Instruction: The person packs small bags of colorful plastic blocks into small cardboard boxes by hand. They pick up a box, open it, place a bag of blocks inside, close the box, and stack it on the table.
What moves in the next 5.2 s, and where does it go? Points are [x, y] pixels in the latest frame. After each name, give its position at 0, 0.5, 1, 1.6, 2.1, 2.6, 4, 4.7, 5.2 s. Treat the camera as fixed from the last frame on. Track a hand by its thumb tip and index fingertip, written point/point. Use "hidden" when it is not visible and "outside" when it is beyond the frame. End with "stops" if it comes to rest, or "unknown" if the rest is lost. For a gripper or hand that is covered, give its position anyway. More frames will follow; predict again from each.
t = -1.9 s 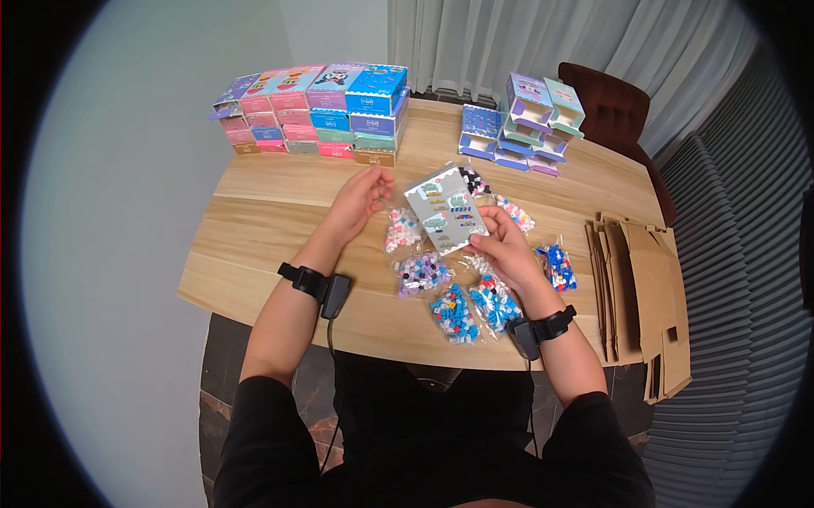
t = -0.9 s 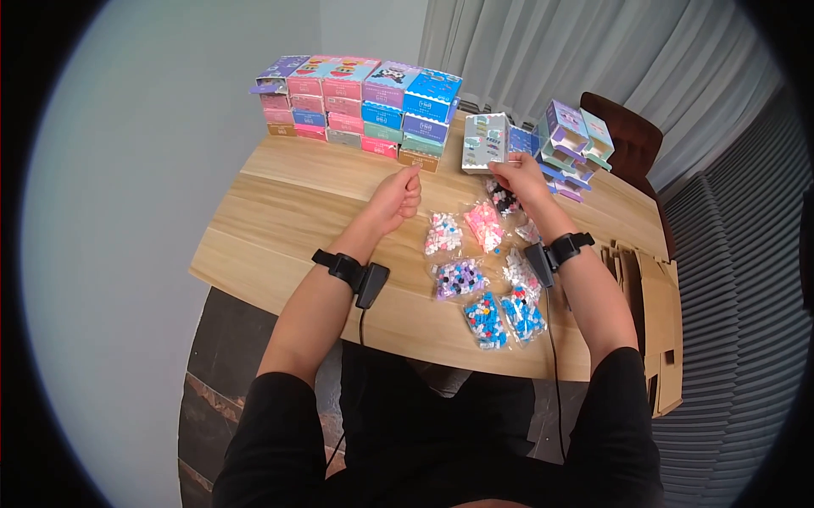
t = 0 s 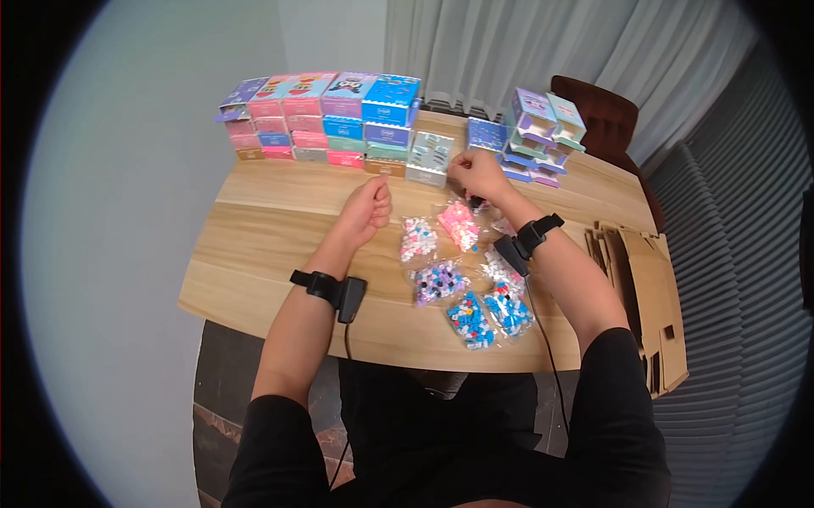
purple bunny box: [534, 113] [534, 113] [534, 115] [517, 126] [438, 168] [426, 180] [488, 230] [475, 248] [476, 241]
bag of white, pink and blue blocks: [418, 237] [418, 237] [418, 237] [418, 237] [418, 237] [418, 237] [408, 193] [443, 202] [433, 206]
left hand: [384, 176]/[375, 197] [384, 175]/[377, 196] [384, 176]/[377, 196] [384, 177]/[379, 196] [402, 194]/[418, 182] [405, 193]/[409, 177] [392, 178]/[398, 173] [423, 206]/[422, 190] [414, 204]/[414, 194]
right hand: [451, 168]/[456, 173] [527, 156]/[539, 134] [521, 151]/[531, 136] [538, 147]/[540, 143] [478, 166]/[471, 163] [460, 184]/[464, 149] [506, 237]/[507, 207] [492, 256]/[491, 217] [496, 250]/[500, 216]

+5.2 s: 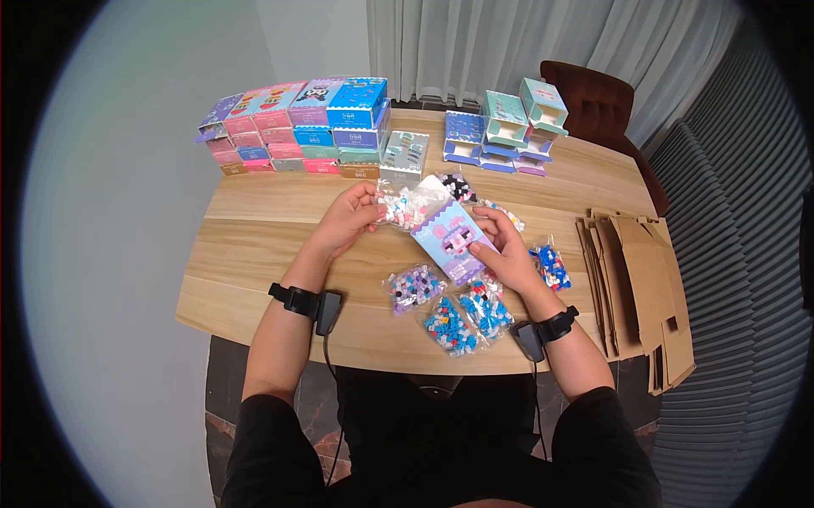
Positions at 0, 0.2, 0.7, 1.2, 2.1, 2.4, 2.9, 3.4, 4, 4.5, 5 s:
purple bunny box: [453, 240] [449, 248] [452, 229] [438, 237] [434, 237] [434, 239] [436, 239] [455, 223] [435, 150] [411, 143] [404, 143]
bag of white, pink and blue blocks: [403, 208] [408, 220] [445, 214] hidden hidden hidden hidden hidden hidden hidden hidden
left hand: [383, 208]/[383, 198] [393, 225]/[397, 216] [373, 198]/[386, 188] [379, 211]/[404, 205] [397, 213]/[409, 203] [396, 217]/[412, 207] [393, 219]/[415, 211] [370, 191]/[370, 205] stops
right hand: [470, 249]/[473, 213] [465, 254]/[465, 221] [471, 251]/[471, 211] [464, 264]/[460, 219] [463, 263]/[458, 218] [463, 264]/[458, 218] [464, 261]/[458, 220] [476, 250]/[474, 212] [448, 169]/[452, 164] [424, 145]/[436, 150] [435, 156]/[432, 155]

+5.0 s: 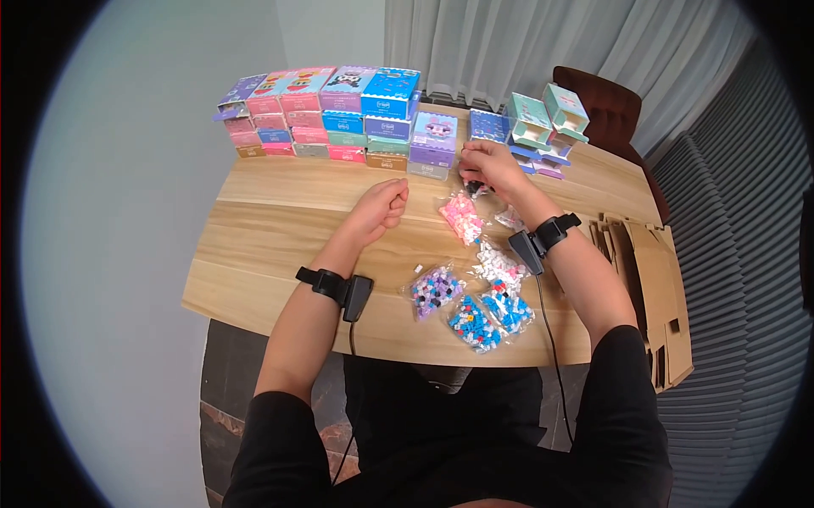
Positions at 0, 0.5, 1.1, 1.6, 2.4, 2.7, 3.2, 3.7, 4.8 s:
mint green character box: [565, 109] [565, 109] [566, 109] [597, 108] [449, 200] [441, 196] [447, 210] [526, 207] [534, 229]
right hand: [466, 152]/[462, 150] [548, 146]/[538, 156] [576, 126]/[561, 140] [598, 121]/[594, 123] [480, 210]/[470, 214] [473, 213]/[463, 213] [458, 237]/[457, 196] [544, 208]/[539, 188] [585, 220]/[536, 191]

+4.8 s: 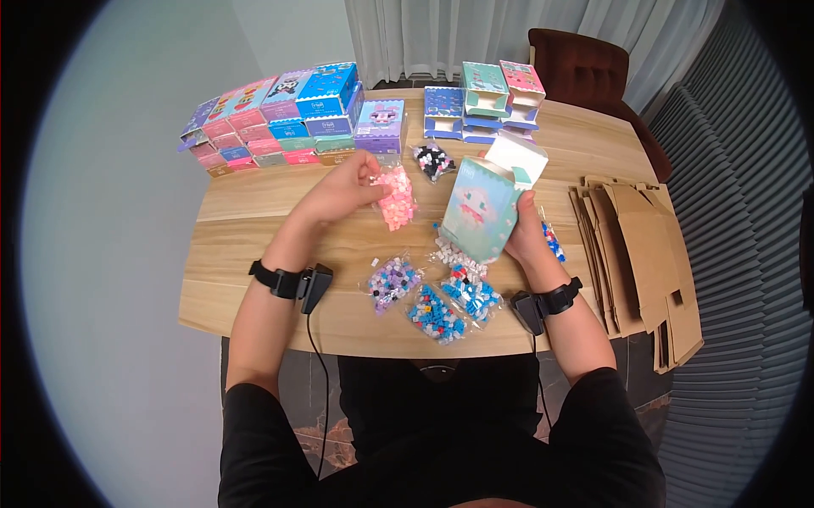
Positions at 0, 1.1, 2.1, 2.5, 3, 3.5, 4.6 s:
mint green character box: [483, 207] [476, 241] [471, 223] [469, 224] [474, 238] [477, 230] [406, 102]
bag of pink blocks: [394, 197] [475, 201] hidden hidden hidden hidden hidden
left hand: [389, 188]/[378, 173] [453, 211]/[462, 188] [458, 190]/[458, 173] [455, 194]/[455, 179] [455, 239]/[491, 201] [441, 246]/[491, 207] [411, 122]/[395, 95]
right hand: [534, 191]/[483, 164] [527, 203]/[455, 197] [515, 202]/[452, 197] [509, 203]/[454, 200] [487, 201]/[447, 206] [501, 182]/[450, 196] [504, 177]/[456, 198]

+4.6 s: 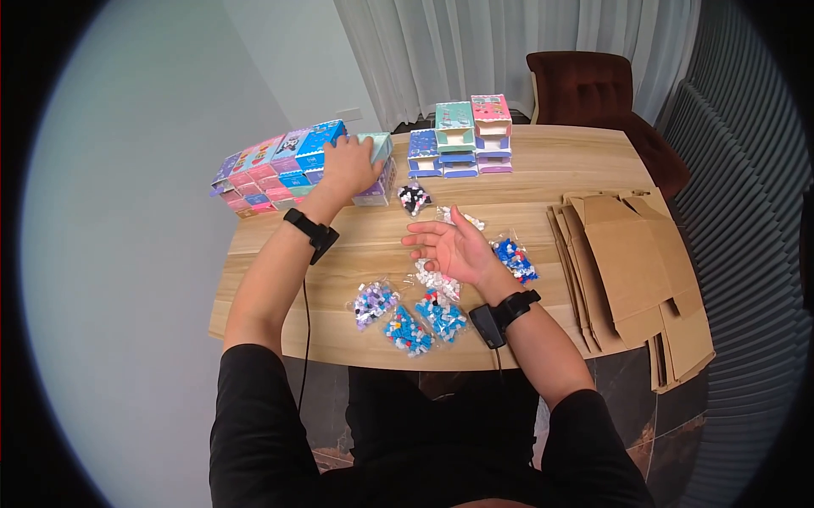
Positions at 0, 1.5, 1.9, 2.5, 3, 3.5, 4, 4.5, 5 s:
periwinkle blue patterned box: [424, 151] [424, 151] [424, 151] [424, 151] [423, 145] [418, 150] [415, 159] [442, 202] [457, 215]
left hand: [382, 167]/[368, 146] [416, 233]/[423, 217] [416, 213]/[419, 195] [425, 155]/[426, 156] [423, 173]/[425, 171] [416, 173]/[420, 170] [394, 175]/[394, 167] [408, 238]/[408, 229] [406, 202]/[407, 193]
right hand: [455, 205]/[412, 228] [442, 226]/[446, 242] [440, 228]/[448, 242] [441, 226]/[450, 240] [441, 224]/[449, 239] [440, 224]/[447, 236] [452, 206]/[422, 221] [477, 195]/[437, 192] [485, 198]/[450, 192]

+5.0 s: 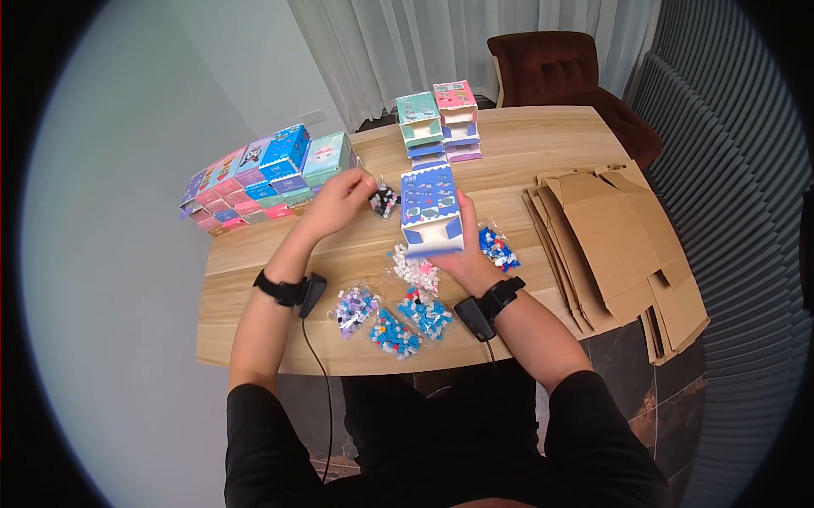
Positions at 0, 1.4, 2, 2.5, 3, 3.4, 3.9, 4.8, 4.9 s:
bag of black and white blocks: [384, 199] [346, 231] [376, 238] [398, 226] [404, 221] hidden hidden hidden hidden
periwinkle blue patterned box: [430, 208] [412, 202] [403, 212] [403, 217] [400, 216] [402, 211] [399, 220] [378, 207] [378, 208]
left hand: [376, 201]/[375, 192] [354, 250]/[354, 214] [372, 254]/[374, 225] [374, 242]/[378, 219] [391, 250]/[391, 225] [381, 241]/[382, 220] [382, 240]/[375, 210] [369, 229]/[363, 227] [360, 227]/[359, 229]
right hand: [457, 189]/[420, 186] [449, 189]/[415, 185] [431, 196]/[401, 198] [439, 191]/[403, 197] [437, 192]/[396, 201] [435, 194]/[398, 200] [433, 197]/[391, 204] [413, 212]/[395, 199] [412, 216]/[397, 200]

